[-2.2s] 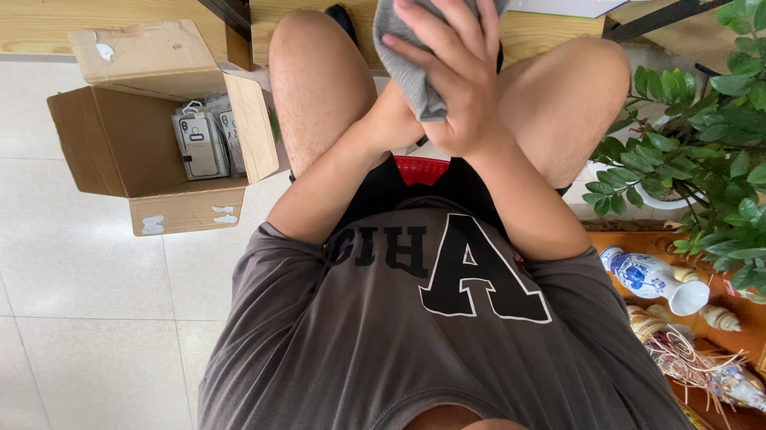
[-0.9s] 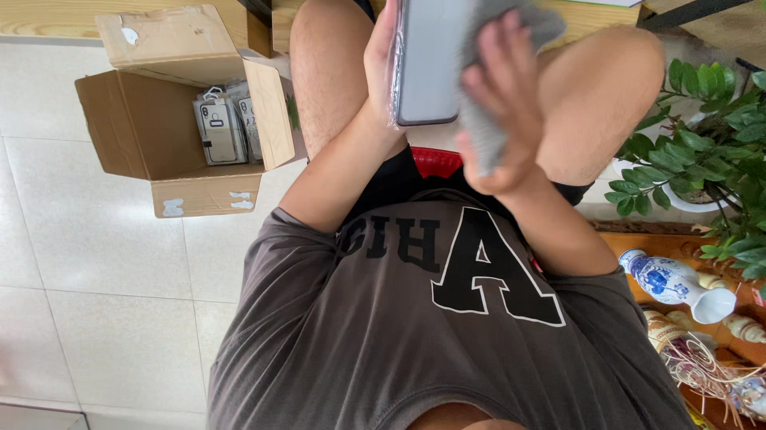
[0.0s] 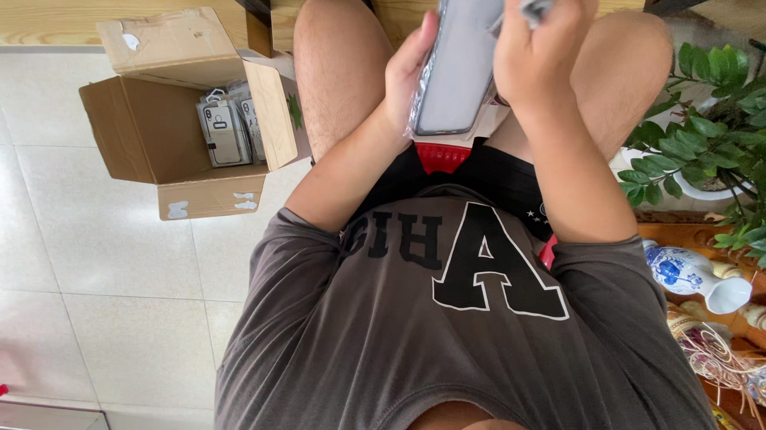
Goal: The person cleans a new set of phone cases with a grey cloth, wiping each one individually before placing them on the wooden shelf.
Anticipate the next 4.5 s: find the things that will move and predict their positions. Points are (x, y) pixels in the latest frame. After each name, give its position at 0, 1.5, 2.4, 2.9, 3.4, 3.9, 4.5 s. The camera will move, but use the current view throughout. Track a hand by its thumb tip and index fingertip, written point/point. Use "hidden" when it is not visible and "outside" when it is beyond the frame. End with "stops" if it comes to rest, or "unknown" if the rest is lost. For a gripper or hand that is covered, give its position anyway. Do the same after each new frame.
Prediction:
grey cloth: (530, 12) (488, 13) (501, 2) (571, 9) (497, 8) (576, 9) (472, 95)
patterned phone case in clear plastic sleeve: (458, 62) (461, 73) (467, 64) (478, 49) (462, 75) (468, 49) (431, 30)
left hand: (428, 17)/(483, 32) (467, 73)/(474, 60) (478, 74)/(505, 15) (469, 62)/outside (471, 68)/(486, 21) (457, 46)/outside (398, 0)/outside
right hand: outside/(518, 0) (469, 55)/(444, 4) (477, 51)/outside (595, 7)/outside (478, 35)/outside outside (471, 111)/(471, 80)

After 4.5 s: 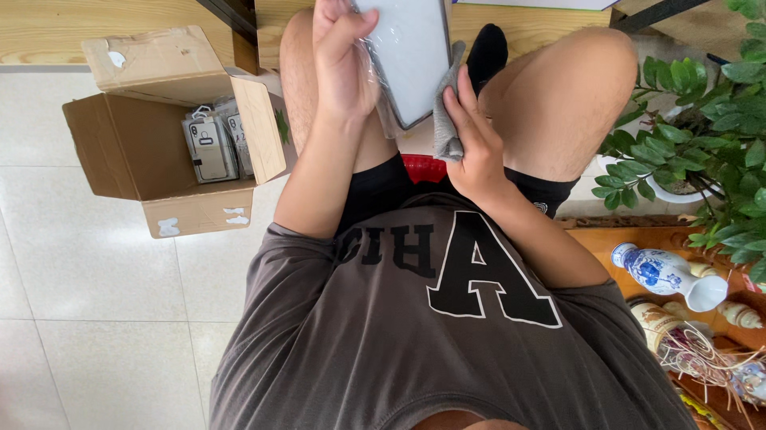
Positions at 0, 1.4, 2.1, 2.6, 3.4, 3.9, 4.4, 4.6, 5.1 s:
grey cloth: (450, 110) (451, 110) (549, 31) (406, 79) (435, 114) (448, 130) (462, 110) (446, 125) (446, 128)
patterned phone case in clear plastic sleeve: (409, 50) (396, 6) (392, 64) (383, 26) (404, 24) (437, 7) outside outside outside
left hand: (377, 23)/outside outside (344, 57)/(452, 19) (399, 1)/outside outside outside outside outside outside
right hand: (450, 125)/(448, 96) (466, 105)/(462, 83) (569, 60)/(572, 25) (378, 138)/(358, 106) (452, 112)/(447, 100) (477, 94)/(450, 87) (482, 84)/(476, 94) (454, 106)/(442, 101) (455, 111)/(446, 122)

